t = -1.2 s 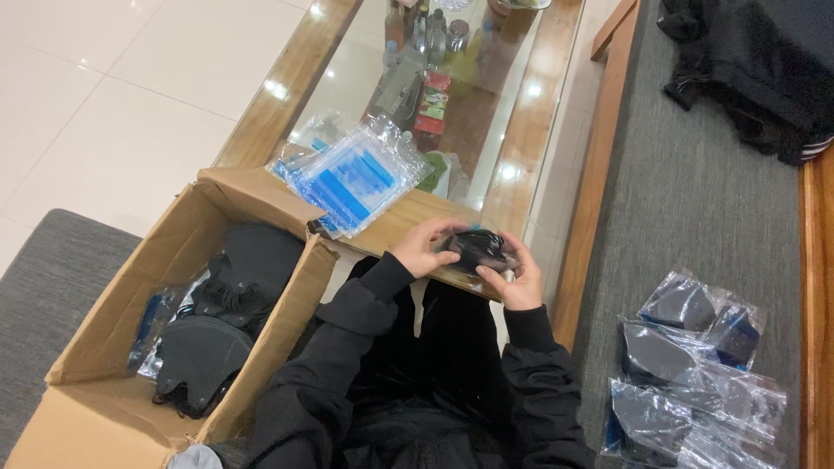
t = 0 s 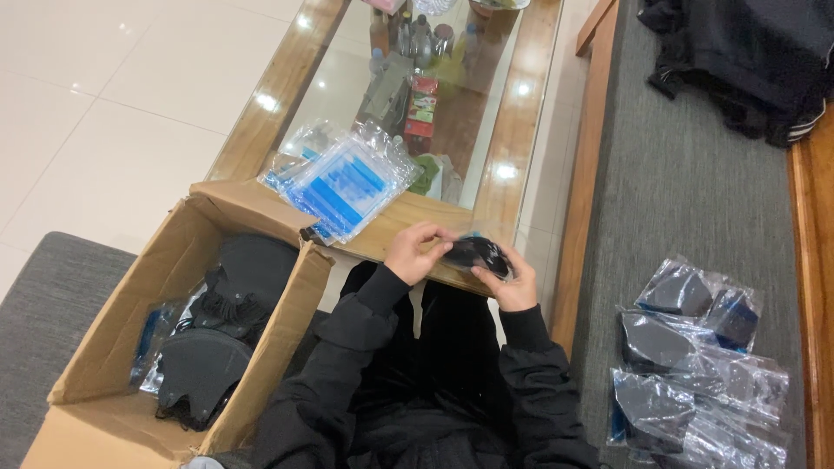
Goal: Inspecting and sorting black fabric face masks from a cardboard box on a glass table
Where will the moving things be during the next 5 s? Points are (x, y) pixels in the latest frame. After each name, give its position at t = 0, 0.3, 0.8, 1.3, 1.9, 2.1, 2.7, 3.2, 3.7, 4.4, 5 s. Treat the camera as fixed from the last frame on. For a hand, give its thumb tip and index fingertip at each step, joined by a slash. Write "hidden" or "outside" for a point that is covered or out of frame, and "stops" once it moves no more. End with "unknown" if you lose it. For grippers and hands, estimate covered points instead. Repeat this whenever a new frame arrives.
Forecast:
black masks in clear plastic bag: (478, 255) (475, 253) (550, 256) (627, 374) (629, 378) (648, 375) (680, 378) (682, 380) (658, 368) stops
small stack of black fabric masks: (202, 371) (202, 371) (202, 371) (202, 371) (202, 371) (202, 371) (202, 371) (202, 371) (202, 371) (202, 371) (226, 358)
left hand: (452, 246)/(454, 236) (447, 245)/(446, 233) (400, 278)/(405, 274) (402, 280)/(404, 276) (397, 280)/(400, 276) (398, 281)/(402, 282) (398, 282)/(402, 280) (400, 281)/(405, 279) (391, 290)/(397, 284) (178, 345)/(164, 332) (226, 365)/(232, 324)
right hand: (470, 271)/(491, 243) (470, 272)/(490, 244) (545, 271)/(570, 267) (619, 375)/(650, 393) (623, 378)/(653, 398) (642, 382)/(663, 393) (673, 381)/(697, 398) (678, 388)/(740, 430) (542, 293)/(570, 280) (435, 293)/(432, 265) (440, 295)/(435, 265)

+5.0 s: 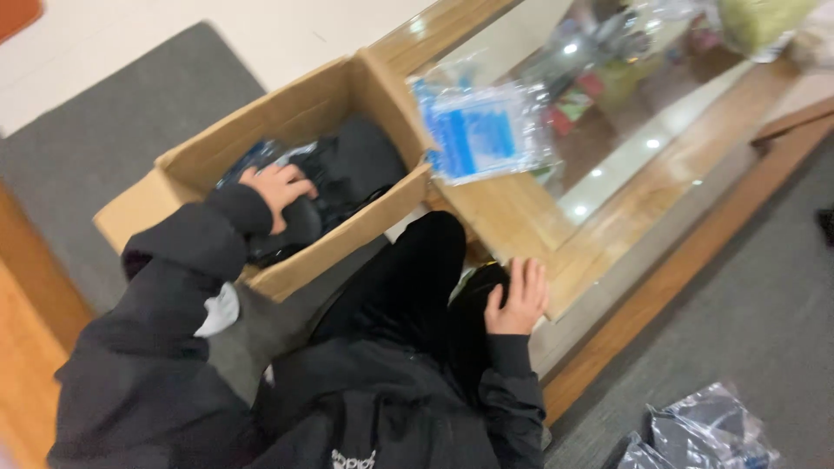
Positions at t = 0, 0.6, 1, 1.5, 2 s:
small stack of black fabric masks: (287, 221) (283, 224) (281, 227) (279, 224) (495, 260)
left hand: (283, 227)/(306, 196) (278, 234)/(296, 195) (275, 238)/(287, 198) (257, 240)/(269, 200) (514, 246)/(513, 248)
right hand: (498, 286)/(515, 258) (502, 288)/(518, 261) (503, 289)/(517, 262) (502, 292)/(517, 263) (497, 287)/(545, 260)

